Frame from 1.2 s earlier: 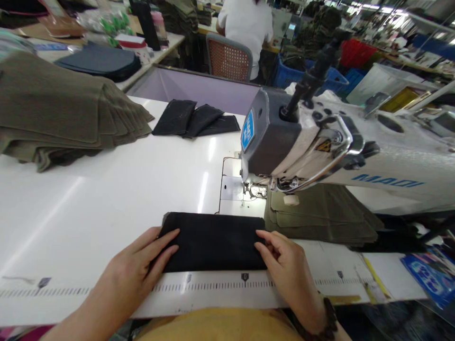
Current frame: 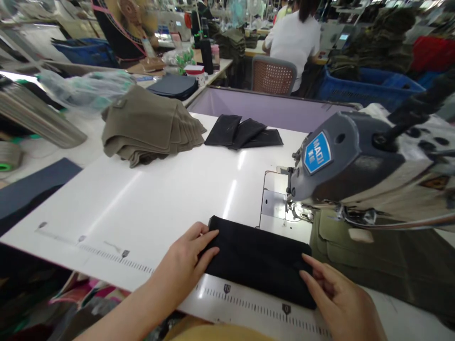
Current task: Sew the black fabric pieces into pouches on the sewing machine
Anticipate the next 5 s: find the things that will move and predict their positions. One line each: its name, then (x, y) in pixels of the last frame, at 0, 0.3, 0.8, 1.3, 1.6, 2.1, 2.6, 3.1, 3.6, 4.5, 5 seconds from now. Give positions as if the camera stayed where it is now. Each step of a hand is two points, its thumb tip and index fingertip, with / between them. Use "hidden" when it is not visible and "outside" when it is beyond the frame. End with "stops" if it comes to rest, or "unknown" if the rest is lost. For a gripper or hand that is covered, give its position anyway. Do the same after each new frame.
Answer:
folded black fabric pouch piece: (259, 260) (259, 260) (255, 256) (255, 253) (255, 253) (255, 256) (272, 208) (275, 197) (276, 192) (273, 188) (271, 174)
left hand: (214, 245)/(221, 233) (214, 241)/(221, 233) (229, 246)/(246, 237) (258, 260)/(260, 244) (259, 265)/(265, 236) (231, 269)/(242, 252) (276, 227)/(278, 220) (282, 223)/(284, 208) (281, 221)/(283, 206) (282, 227)/(281, 229) (283, 214)/(281, 213)
right hand: (305, 273)/(301, 257) (302, 269)/(299, 257) (300, 264)/(283, 248) (259, 268)/(259, 244) (260, 271)/(258, 243) (264, 273)/(263, 247) (291, 252)/(286, 244) (292, 243)/(289, 230) (291, 242)/(289, 230) (292, 243)/(288, 231) (290, 232)/(289, 219)

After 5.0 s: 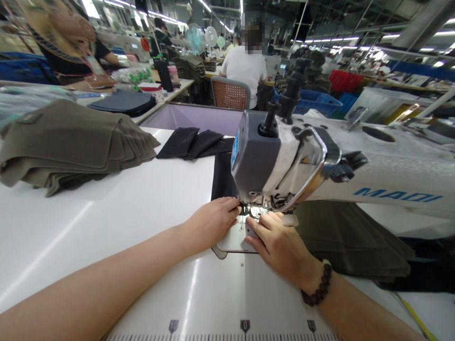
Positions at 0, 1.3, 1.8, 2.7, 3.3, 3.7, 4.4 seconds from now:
folded black fabric pouch piece: (224, 180) (196, 231) (197, 226) (200, 196) (183, 166) (221, 211) (228, 200)
left hand: (239, 219)/(239, 218) (247, 254)/(239, 244) (234, 254)/(237, 255) (233, 219)/(243, 213) (172, 166)/(185, 148) (234, 248)/(238, 237) (242, 230)/(245, 224)
right hand: (247, 236)/(246, 222) (257, 234)/(245, 225) (259, 253)/(255, 259) (260, 236)/(246, 224) (260, 237)/(247, 226) (259, 243)/(247, 240) (259, 239)/(246, 233)

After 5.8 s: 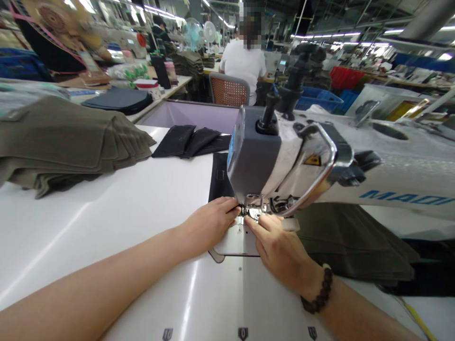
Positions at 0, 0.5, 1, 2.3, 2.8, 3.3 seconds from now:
folded black fabric pouch piece: (220, 180) (213, 181) (193, 233) (197, 196) (214, 170) (214, 170)
black and olive fabric pouch piece: (348, 235) (348, 235) (348, 235) (343, 237) (355, 247) (229, 331)
left hand: (238, 219)/(240, 220) (237, 224)/(236, 218) (231, 265)/(232, 266) (232, 217)/(241, 213) (236, 245)/(252, 224) (158, 335)/(189, 332)
right hand: (260, 234)/(244, 222) (260, 234)/(245, 223) (259, 254)/(252, 259) (301, 207)/(310, 229) (328, 263)/(358, 298) unknown

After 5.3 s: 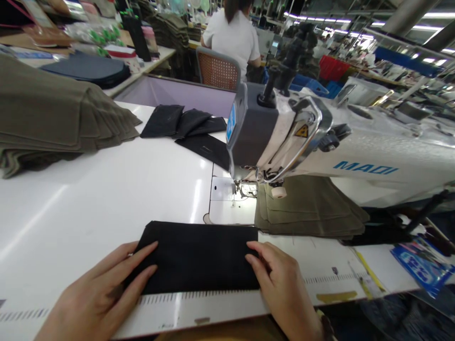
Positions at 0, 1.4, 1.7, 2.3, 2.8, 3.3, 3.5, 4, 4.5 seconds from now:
black and olive fabric pouch piece: (199, 257) (205, 258) (207, 261) (201, 258) (201, 256) (196, 256) (199, 241) (220, 191) (221, 181)
left hand: (148, 274)/(153, 247) (148, 268)/(161, 246) (149, 250)/(156, 249) (200, 266)/(195, 238) (200, 267)/(199, 232) (168, 270)/(178, 241) (190, 257)/(188, 233) (228, 206)/(229, 195) (230, 196)/(232, 185)

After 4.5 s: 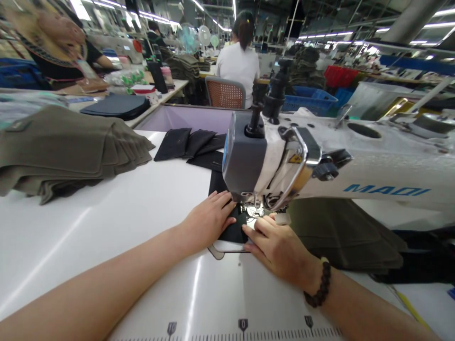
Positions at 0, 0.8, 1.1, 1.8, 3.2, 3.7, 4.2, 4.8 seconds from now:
black and olive fabric pouch piece: (225, 202) (226, 196) (224, 196) (218, 183) (195, 240) (194, 232) (196, 207) (194, 199)
left hand: (236, 218)/(237, 205) (234, 215)/(239, 201) (235, 236)/(235, 236) (235, 216)/(236, 217) (234, 261)/(235, 266) (238, 258)/(239, 254) (232, 231)/(238, 225) (224, 219)/(235, 208)
right hand: (246, 244)/(243, 229) (245, 242)/(243, 226) (244, 247)/(243, 237) (246, 237)/(243, 224) (246, 257)/(248, 253) (245, 260)/(248, 257) (243, 243)/(241, 225) (246, 240)/(243, 229)

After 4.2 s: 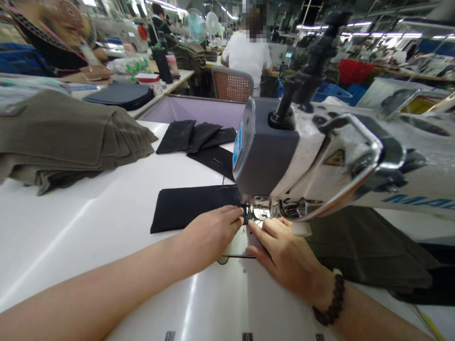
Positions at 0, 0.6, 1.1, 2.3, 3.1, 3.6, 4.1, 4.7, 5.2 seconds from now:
black and olive fabric pouch piece: (199, 206) (197, 197) hidden (228, 200) (229, 199) (222, 178) (221, 176) (195, 235) (197, 232)
left hand: (237, 233)/(244, 227) (229, 220)/(241, 209) unknown
right hand: (249, 247)/(247, 227) (252, 244)/(250, 231) (258, 246)/(253, 245) (254, 244)/(248, 230) (253, 249)/(249, 244) (254, 240)/(249, 225) (253, 240)/(249, 226) (255, 270)/(257, 269) (253, 263)/(256, 262)

